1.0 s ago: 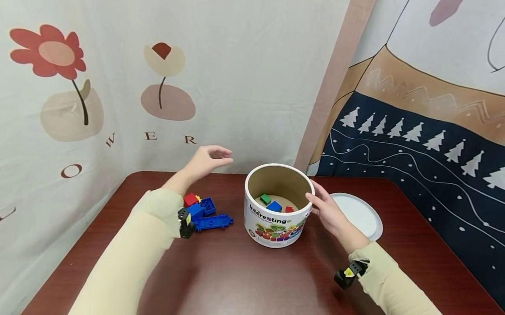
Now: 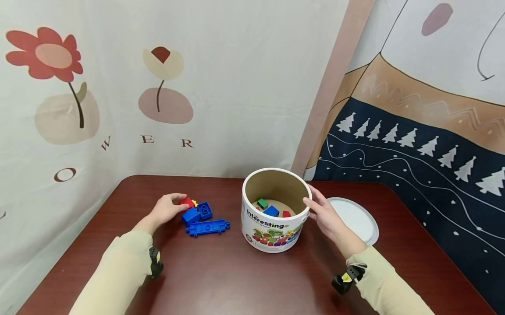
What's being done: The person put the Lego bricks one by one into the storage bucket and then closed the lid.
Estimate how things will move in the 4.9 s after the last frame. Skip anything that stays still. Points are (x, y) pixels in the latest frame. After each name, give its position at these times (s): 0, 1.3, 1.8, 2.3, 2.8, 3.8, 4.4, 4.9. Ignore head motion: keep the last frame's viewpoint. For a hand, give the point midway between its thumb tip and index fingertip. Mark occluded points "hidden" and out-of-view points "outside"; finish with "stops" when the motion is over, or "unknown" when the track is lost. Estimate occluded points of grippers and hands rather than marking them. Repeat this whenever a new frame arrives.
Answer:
red Lego brick: (187, 202) (174, 199) (176, 188) (185, 176) (203, 169) (247, 171) (268, 181) hidden
left hand: (180, 201) (166, 197) (167, 186) (176, 173) (194, 166) (239, 169) (260, 179) (242, 171)

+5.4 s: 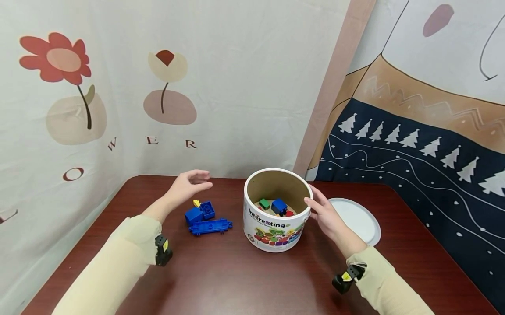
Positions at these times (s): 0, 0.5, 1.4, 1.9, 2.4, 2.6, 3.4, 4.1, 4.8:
tall blue square Lego brick: (193, 216) (193, 216) (190, 211) (187, 199) (191, 185) (198, 183) (231, 178) (265, 181) (270, 207)
left hand: (203, 179) (190, 204) (183, 208) (180, 196) (185, 183) (192, 179) (226, 175) (259, 178) (242, 177)

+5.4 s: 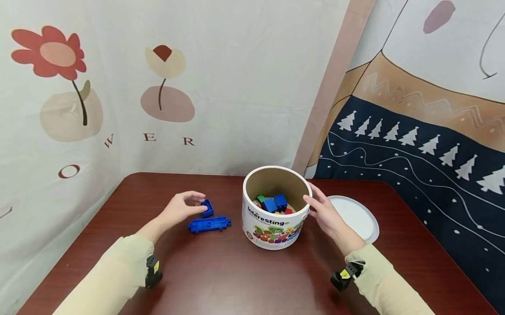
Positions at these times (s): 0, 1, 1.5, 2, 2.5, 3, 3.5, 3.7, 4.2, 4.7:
long blue Lego chassis piece: (210, 225) (210, 226) (207, 226) (207, 228) (207, 224) (208, 196) (216, 179) (218, 176) (230, 170) (251, 171)
left hand: (198, 202) (196, 225) (192, 228) (191, 232) (191, 226) (192, 200) (200, 182) (204, 178) (216, 172) (237, 173)

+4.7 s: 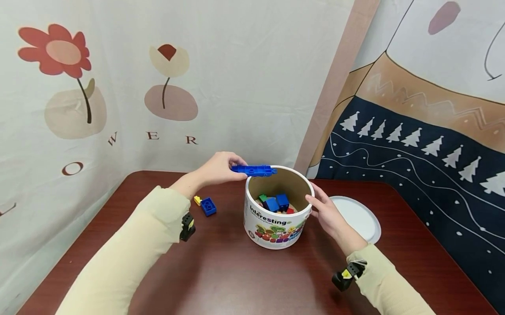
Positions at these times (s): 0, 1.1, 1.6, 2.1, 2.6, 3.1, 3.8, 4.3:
long blue Lego chassis piece: (254, 171) (289, 189) (282, 208) stops
flat blue Lego brick: (208, 207) (208, 207) (208, 207) (208, 207) (211, 209) (211, 216) (204, 207) (198, 189)
left hand: (240, 172) (273, 184) (242, 171) (209, 190) (205, 205) (208, 214) (201, 205) (196, 188)

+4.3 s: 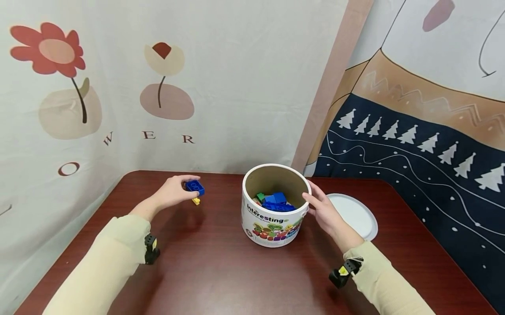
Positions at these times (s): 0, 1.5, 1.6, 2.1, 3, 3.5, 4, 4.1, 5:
flat blue Lego brick: (195, 188) (231, 163) (236, 164) (259, 168) (277, 198) stops
left hand: (192, 187) (227, 162) (232, 162) (255, 167) (257, 171) (212, 177) (194, 196) (193, 198) (191, 200)

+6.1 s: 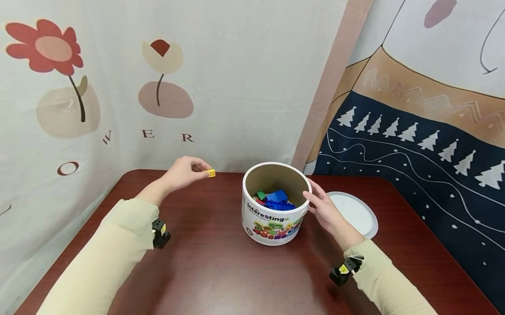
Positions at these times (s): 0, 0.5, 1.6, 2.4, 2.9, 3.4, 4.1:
small yellow Lego brick: (211, 173) (230, 167) (271, 178) hidden hidden hidden hidden
left hand: (202, 174) (222, 167) (264, 178) (265, 177) (303, 173) (339, 188) unknown

